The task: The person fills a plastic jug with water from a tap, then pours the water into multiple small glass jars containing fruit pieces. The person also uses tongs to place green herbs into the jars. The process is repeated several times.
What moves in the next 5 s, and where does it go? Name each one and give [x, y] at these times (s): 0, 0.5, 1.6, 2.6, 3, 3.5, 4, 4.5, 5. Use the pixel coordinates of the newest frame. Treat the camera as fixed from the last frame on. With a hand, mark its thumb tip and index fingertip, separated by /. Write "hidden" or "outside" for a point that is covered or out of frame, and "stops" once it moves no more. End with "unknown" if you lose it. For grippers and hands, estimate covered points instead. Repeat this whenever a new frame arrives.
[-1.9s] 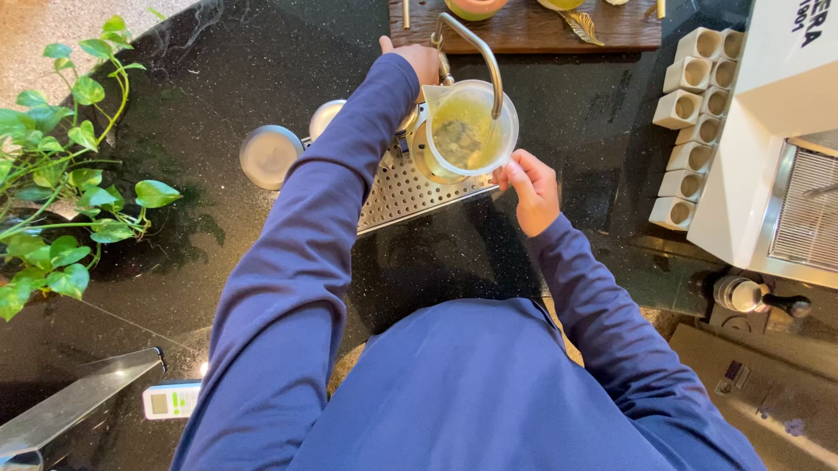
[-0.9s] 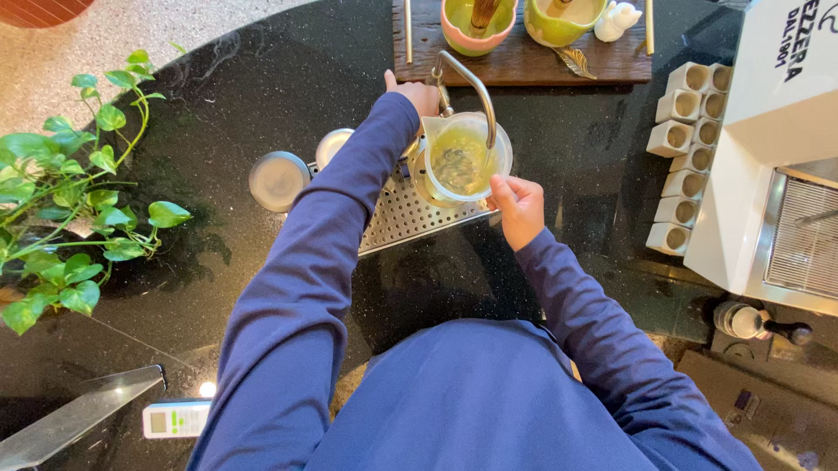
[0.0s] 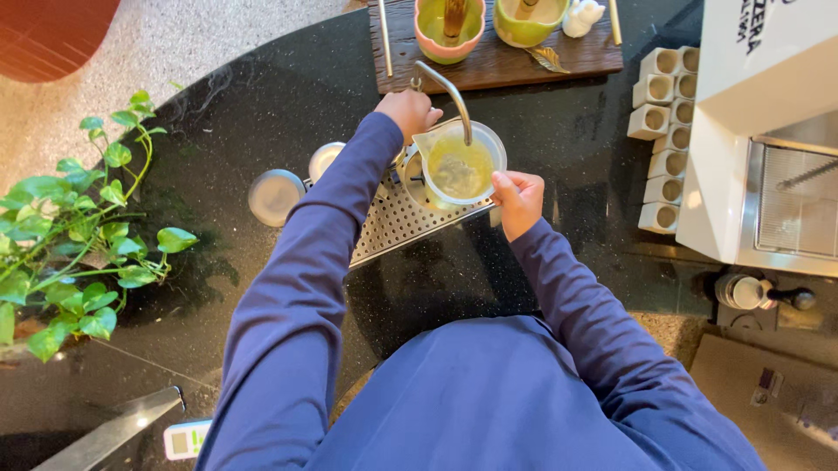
clear plastic measuring jug: [461, 165] [530, 228] outside outside outside outside outside outside outside
left hand: [440, 113]/[420, 118] [426, 181]/[421, 179] outside outside outside outside outside outside outside
right hand: [497, 176]/[492, 196] [576, 249]/[564, 266] outside outside outside outside outside outside outside

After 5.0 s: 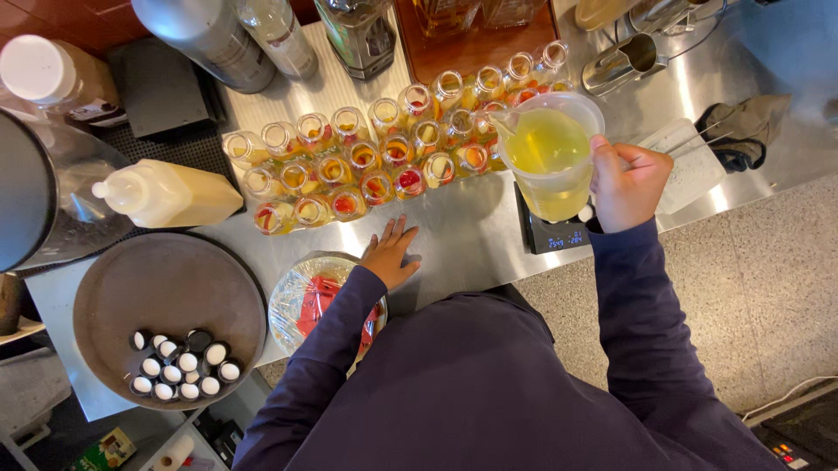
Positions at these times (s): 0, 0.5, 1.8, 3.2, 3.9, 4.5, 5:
clear plastic measuring jug: [550, 153] [554, 153] [555, 154] [556, 153] [535, 143] [524, 155] [527, 156]
right hand: [596, 140]/[596, 178] [596, 143]/[591, 170] [594, 134]/[597, 166] [594, 132]/[595, 162] [581, 121]/[581, 155] [554, 133]/[555, 149] [554, 132]/[560, 149]

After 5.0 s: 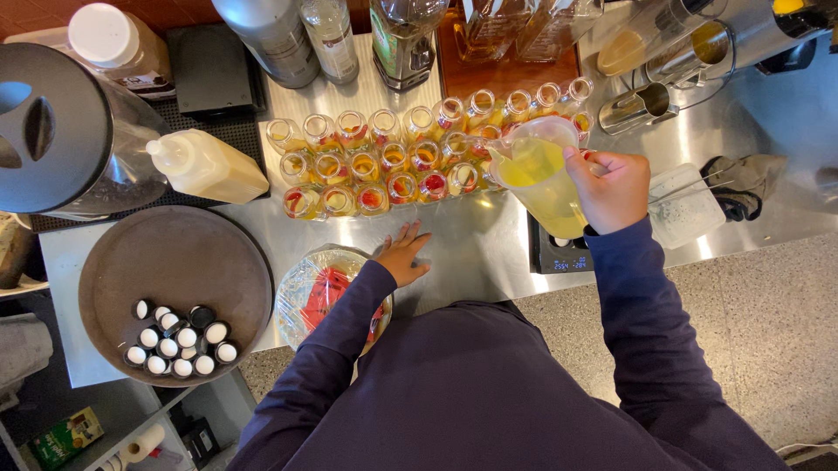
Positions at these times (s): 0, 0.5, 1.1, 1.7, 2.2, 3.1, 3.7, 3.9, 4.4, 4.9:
right hand: [569, 151]/[573, 168] [569, 152]/[578, 176] [569, 148]/[593, 184] [569, 146]/[599, 181] [564, 144]/[596, 179] [559, 138]/[580, 169] [559, 137]/[574, 164] [559, 138]/[580, 170] [560, 139]/[581, 173] [586, 138]/[588, 174]

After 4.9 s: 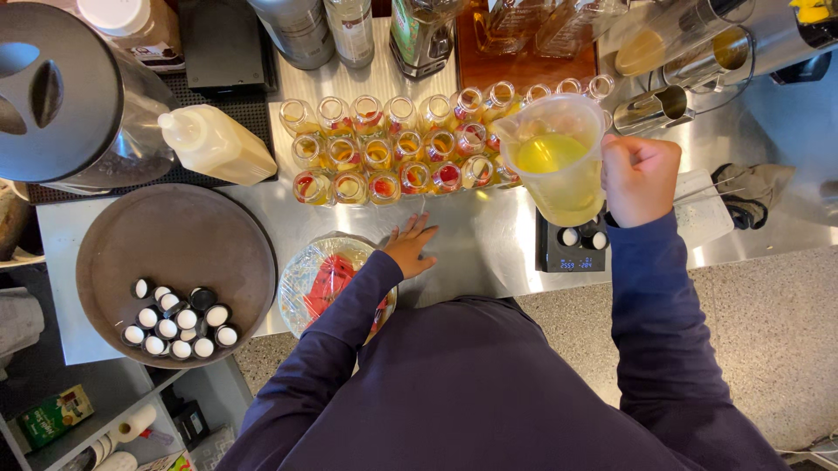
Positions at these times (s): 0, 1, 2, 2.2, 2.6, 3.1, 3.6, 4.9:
clear plastic measuring jug: [555, 154] [524, 162] [527, 161] [525, 162] [523, 162] [523, 160] stops
right hand: [608, 138]/[607, 175] [554, 143]/[560, 163] [555, 139]/[573, 167] [553, 140]/[570, 166] [547, 135]/[562, 160] [549, 134]/[561, 155] [546, 131]/[560, 152] [539, 125]/[563, 151]

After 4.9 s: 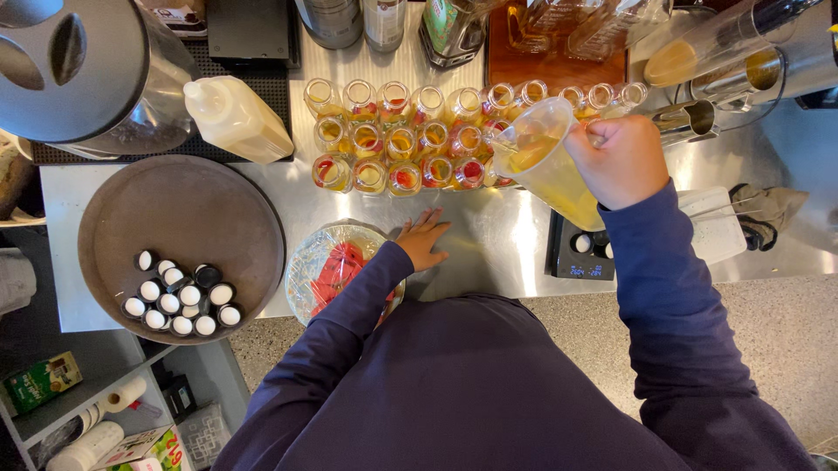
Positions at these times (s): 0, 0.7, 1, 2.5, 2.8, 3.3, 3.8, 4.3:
clear plastic measuring jug: [545, 157] [547, 158] [548, 158] [504, 144] [506, 143] [506, 140] [502, 138] [499, 136]
right hand: [568, 129]/[589, 157] [585, 132]/[593, 163] [596, 136]/[600, 175] [523, 113]/[537, 138] [521, 114]/[535, 133] [521, 110]/[539, 136] [515, 108]/[530, 127] [513, 105]/[531, 129]

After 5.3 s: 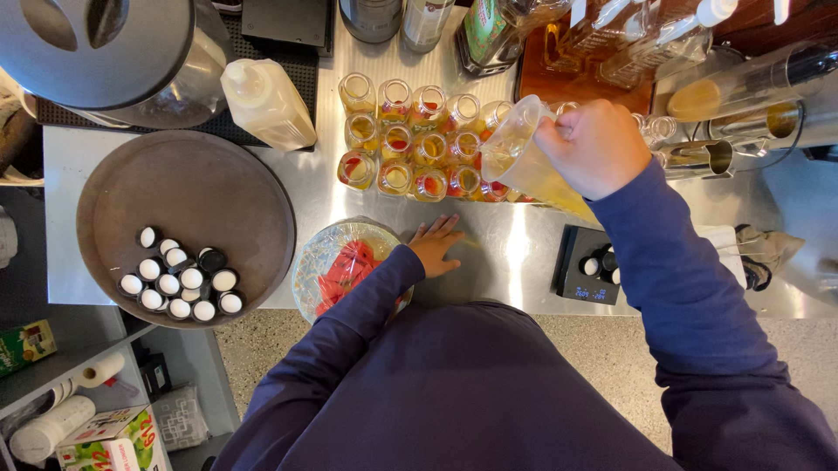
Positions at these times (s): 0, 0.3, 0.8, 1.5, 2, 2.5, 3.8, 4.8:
clear plastic measuring jug: [528, 154] [526, 153] [518, 151] [512, 147] [511, 148] [525, 154] outside outside
left hand: [457, 267]/[461, 233] [457, 267]/[461, 234] [458, 267]/[462, 234] [459, 267]/[462, 234] [459, 266]/[462, 233] [456, 265]/[461, 232] outside outside
right hand: [544, 127]/[558, 151] [539, 123]/[560, 148] [527, 122]/[551, 144] [521, 117]/[554, 144] [522, 117]/[550, 142] [541, 123]/[551, 144] outside outside

